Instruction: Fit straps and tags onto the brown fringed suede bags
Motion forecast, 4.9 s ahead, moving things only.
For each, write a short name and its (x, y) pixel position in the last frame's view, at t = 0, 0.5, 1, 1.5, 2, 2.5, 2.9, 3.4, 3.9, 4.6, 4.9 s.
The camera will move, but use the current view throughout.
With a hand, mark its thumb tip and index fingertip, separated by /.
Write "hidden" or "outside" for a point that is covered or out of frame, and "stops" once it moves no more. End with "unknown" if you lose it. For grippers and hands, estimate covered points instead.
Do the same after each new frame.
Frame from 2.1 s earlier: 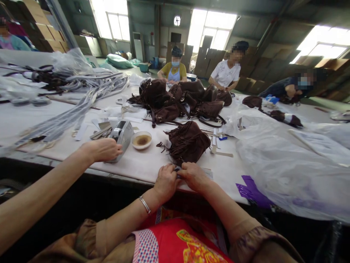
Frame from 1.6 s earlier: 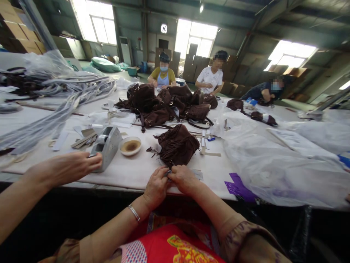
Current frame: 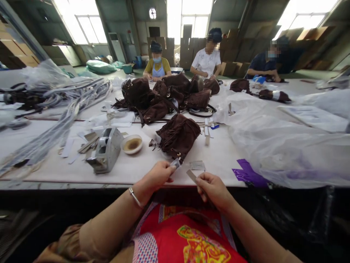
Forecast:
plastic-wrapped bag strap: (175, 164) (176, 166) (177, 168) (175, 167) (175, 167) (178, 167) (174, 168) (169, 172) (171, 171) (168, 172) (172, 174)
flat beige strip: (193, 177) (185, 178) (181, 179) hidden hidden hidden (183, 186) hidden hidden hidden hidden
right hand: (196, 177)/(199, 184) (186, 179)/(189, 184) (179, 182)/(177, 173) (178, 173)/(184, 182) (178, 173)/(183, 182) (179, 176)/(180, 174) (180, 186)/(178, 176) (172, 170)/(171, 177) (170, 166)/(165, 166) (170, 175)/(171, 178) (172, 172)/(173, 177)

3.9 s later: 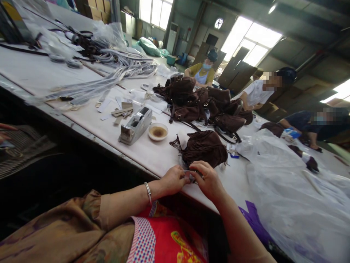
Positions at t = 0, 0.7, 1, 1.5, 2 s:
left hand: (190, 181)/(189, 182) (189, 181)/(183, 186) (189, 185)/(186, 186) (188, 183)/(185, 186) (186, 184)/(183, 186)
right hand: (192, 172)/(188, 170) (187, 180)/(187, 183) (190, 177)/(189, 183) (190, 177)/(186, 177) (187, 179)/(189, 183)

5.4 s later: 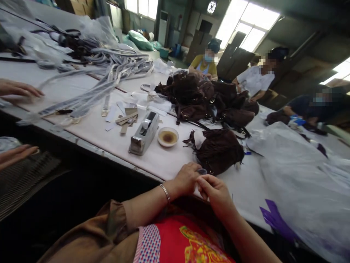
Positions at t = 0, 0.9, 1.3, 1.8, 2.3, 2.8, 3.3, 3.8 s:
plastic-wrapped bag strap: (202, 172) (206, 177) (205, 176) (208, 176) (215, 179) (222, 182) (222, 184) (252, 185)
left hand: (204, 180)/(203, 175) (202, 181)/(206, 178) (203, 181)/(206, 177) (207, 177)/(208, 182) (215, 180)/(217, 189) (228, 185)/(223, 190) (225, 186)/(223, 194) (210, 177)/(212, 175)
right hand: (198, 177)/(198, 186) (202, 177)/(205, 186) (203, 179)/(205, 187) (209, 181)/(209, 185) (222, 183)/(216, 187) (225, 187)/(223, 194) (229, 188)/(222, 194) (257, 184)/(255, 185)

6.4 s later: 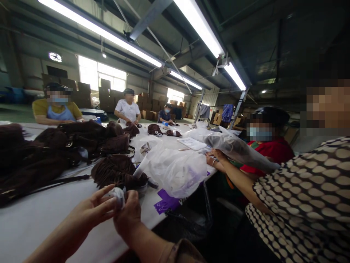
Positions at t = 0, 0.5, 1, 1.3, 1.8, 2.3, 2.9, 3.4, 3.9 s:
brown fringed suede bag: (116, 172) (116, 172) (110, 186) (110, 186) (88, 186) (84, 188) stops
plastic-wrapped bag strap: (116, 197) (132, 199) (122, 213) (86, 258) outside outside outside (134, 261) outside
left hand: (120, 196)/(115, 185) (104, 202)/(101, 205) (111, 199)/(114, 199) (104, 194)/(104, 194) (76, 196)/(76, 196) outside/(74, 240) outside outside outside
right hand: (115, 201)/(122, 197) (134, 199)/(131, 200) (124, 214)/(125, 225) outside outside outside (125, 209)/(125, 212) outside outside

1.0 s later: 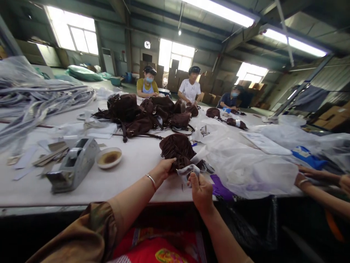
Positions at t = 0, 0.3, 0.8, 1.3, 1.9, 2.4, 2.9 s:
brown fringed suede bag: (178, 149) (177, 149) (164, 142) stops
plastic-wrapped bag strap: (189, 173) (167, 186) (159, 214) (150, 215) (168, 232) (191, 209) (180, 202)
left hand: (178, 158)/(179, 159) (174, 153)/(173, 153) (158, 146)/(157, 146) (157, 183)/(161, 172) (155, 204)/(155, 210) (152, 221)/(155, 204) (138, 216)/(145, 204)
right hand: (192, 175)/(189, 182) (162, 201)/(170, 209) (155, 245)/(153, 242) (155, 214)/(158, 216) (185, 171)/(185, 173) (198, 225)/(200, 234) (182, 208)/(186, 218)

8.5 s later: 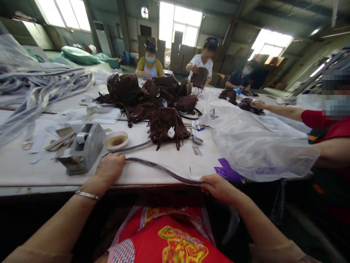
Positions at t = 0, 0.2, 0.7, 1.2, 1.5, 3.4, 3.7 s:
plastic-wrapped bag strap: (156, 167) (132, 171) (104, 179) (104, 171) (102, 172) (146, 164) (129, 164)
left hand: (125, 161)/(124, 163) (165, 182)/(173, 169) (143, 166)/(140, 166) (166, 171)/(163, 175) (167, 168)/(163, 176) (130, 165)/(127, 168) (177, 176)/(180, 170)
right hand: (201, 184)/(204, 192) (178, 182)/(179, 189) (190, 176)/(193, 183) (185, 166)/(187, 173) (185, 158)/(182, 159) (213, 162)/(213, 167) (198, 163)/(198, 167)

